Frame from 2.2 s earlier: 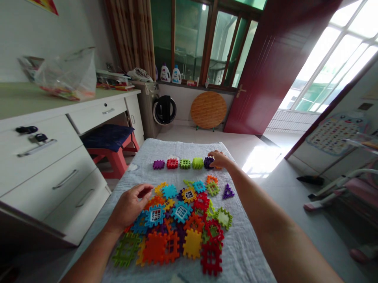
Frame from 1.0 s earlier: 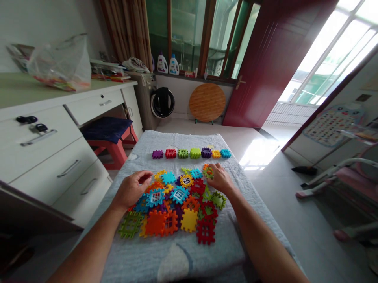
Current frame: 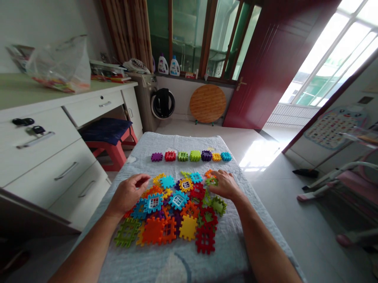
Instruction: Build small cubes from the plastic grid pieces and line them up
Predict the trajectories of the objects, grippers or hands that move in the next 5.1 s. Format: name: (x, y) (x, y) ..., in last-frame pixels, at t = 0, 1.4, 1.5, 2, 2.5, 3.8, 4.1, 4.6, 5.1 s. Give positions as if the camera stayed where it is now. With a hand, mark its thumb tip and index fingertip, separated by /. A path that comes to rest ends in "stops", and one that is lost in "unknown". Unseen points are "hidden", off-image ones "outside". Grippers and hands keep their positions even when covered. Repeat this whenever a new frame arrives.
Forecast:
light green window piece: (218, 205) (222, 189) (221, 194) (218, 197) (210, 181) (209, 177) (196, 161) (184, 153) (180, 153)
green grid piece: (210, 181) (210, 181) (210, 181) (210, 181) (210, 183) (209, 178) (196, 163) (184, 154) (181, 155)
right hand: (209, 187)/(210, 177) (225, 193)/(221, 190) (222, 197)/(220, 193) (219, 206)/(219, 196) (220, 185)/(209, 176) (211, 185)/(207, 173) (196, 169)/(195, 159) (185, 157)/(185, 149) (180, 159)/(179, 148)

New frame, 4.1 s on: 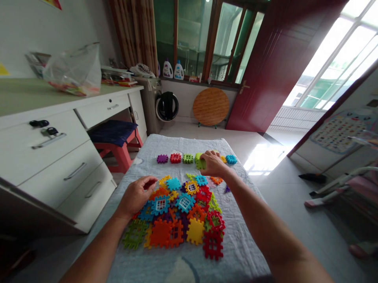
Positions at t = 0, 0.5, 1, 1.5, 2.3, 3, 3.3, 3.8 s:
light green window piece: (201, 164) (190, 155) stops
green grid piece: (201, 165) (190, 157) (186, 157) hidden hidden hidden hidden hidden
solid light blue piece: (174, 184) (174, 184) (174, 184) (173, 183) (202, 179) (208, 176) (207, 177) (211, 172)
light blue grid piece: (201, 181) (201, 181) (201, 181) (201, 181) (201, 181) (208, 178) (207, 178) (211, 173)
right hand: (202, 172)/(201, 161) (190, 160)/(191, 151) (185, 161)/(185, 150) (176, 191)/(171, 181) (206, 187)/(199, 175) (208, 185)/(208, 173) (205, 185)/(207, 173) (211, 180)/(210, 168)

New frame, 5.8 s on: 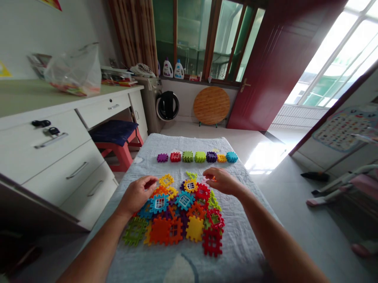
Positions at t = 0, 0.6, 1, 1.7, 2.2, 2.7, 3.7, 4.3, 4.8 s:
yellow piece with white window: (190, 186) (193, 176) (203, 176) (204, 177) (203, 177) (203, 177) (203, 180) (204, 179) (214, 166)
yellow window frame piece: (167, 180) (167, 180) (167, 180) (166, 180) (176, 186) (204, 172) (203, 177) (204, 177) (214, 165)
left hand: (157, 184)/(158, 182) (154, 184)/(156, 181) (158, 177)/(161, 177) (162, 181)/(164, 176) (170, 184)/(173, 185) (163, 180)/(166, 172) (155, 179)/(156, 176) stops
right hand: (208, 181)/(203, 179) (198, 176)/(194, 178) (205, 173)/(204, 171) (202, 180)/(203, 175) (178, 195)/(180, 179) (201, 179)/(202, 166) (203, 183)/(201, 171) (204, 183)/(204, 168) (213, 171)/(211, 157)

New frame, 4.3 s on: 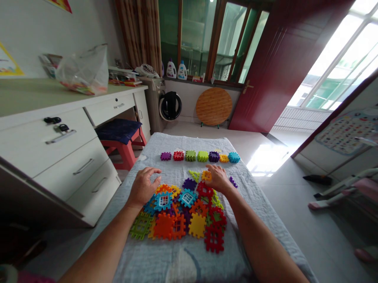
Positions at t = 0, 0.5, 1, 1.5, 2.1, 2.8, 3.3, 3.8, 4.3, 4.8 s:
yellow piece with white window: (207, 178) (217, 165) (225, 156) (223, 158) hidden hidden hidden hidden hidden hidden
yellow window frame piece: (207, 176) (216, 164) (225, 155) stops
orange window piece: (219, 176) (219, 176) (219, 176) (219, 176) (219, 176) (217, 174) (208, 178) (185, 172) (177, 174) (177, 174)
orange grid piece: (164, 189) (164, 189) (164, 189) (164, 189) (164, 189) (164, 189) (161, 188) (154, 174) (154, 175) (177, 172)
left hand: (159, 176)/(161, 173) (159, 177)/(160, 173) (158, 177)/(159, 173) (158, 177)/(159, 174) (160, 179)/(161, 175) (163, 189)/(166, 186) (164, 192)/(168, 185) (156, 173)/(154, 164) (156, 180)/(156, 170) (175, 179)/(180, 167)
right hand: (206, 182)/(206, 167) (216, 170)/(214, 156) (227, 160)/(222, 148) (224, 161)/(220, 150) (224, 171)/(221, 164) (217, 179)/(217, 178) (211, 184)/(206, 173) (187, 179)/(182, 167) (198, 177)/(193, 167) (211, 181)/(208, 176)

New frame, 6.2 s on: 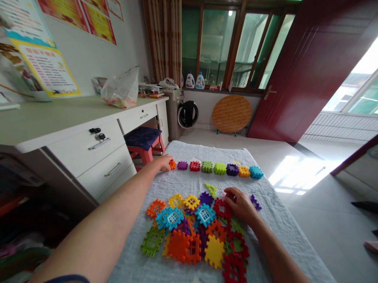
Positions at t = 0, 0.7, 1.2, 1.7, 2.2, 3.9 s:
yellow grid piece: (176, 201) (176, 201) (176, 201) (178, 199) (181, 190) (195, 197)
left hand: (167, 170)/(172, 165) (168, 170)/(175, 162) (166, 186)/(174, 183) (174, 203)/(177, 195) (175, 197)/(181, 191) (193, 206)/(194, 199)

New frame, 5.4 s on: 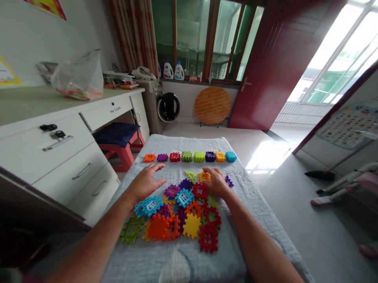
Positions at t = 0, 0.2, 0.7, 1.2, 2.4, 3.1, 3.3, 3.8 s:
yellow grid piece: (204, 176) (204, 176) (204, 177) (203, 177) (220, 155) stops
yellow lattice piece: (204, 178) (205, 178) (204, 178) (203, 179) (220, 157) hidden hidden hidden
left hand: (166, 179)/(165, 166) (151, 180)/(150, 172) (149, 182)/(149, 177) (150, 183)/(150, 178) (149, 184)/(149, 179) (150, 184)/(150, 179) stops
right hand: (206, 182)/(202, 171) (205, 182)/(203, 171) (204, 183)/(201, 169) (202, 185)/(199, 167) (222, 160)/(218, 145) (222, 168)/(218, 156) (215, 186)/(208, 178) (215, 178)/(210, 177)

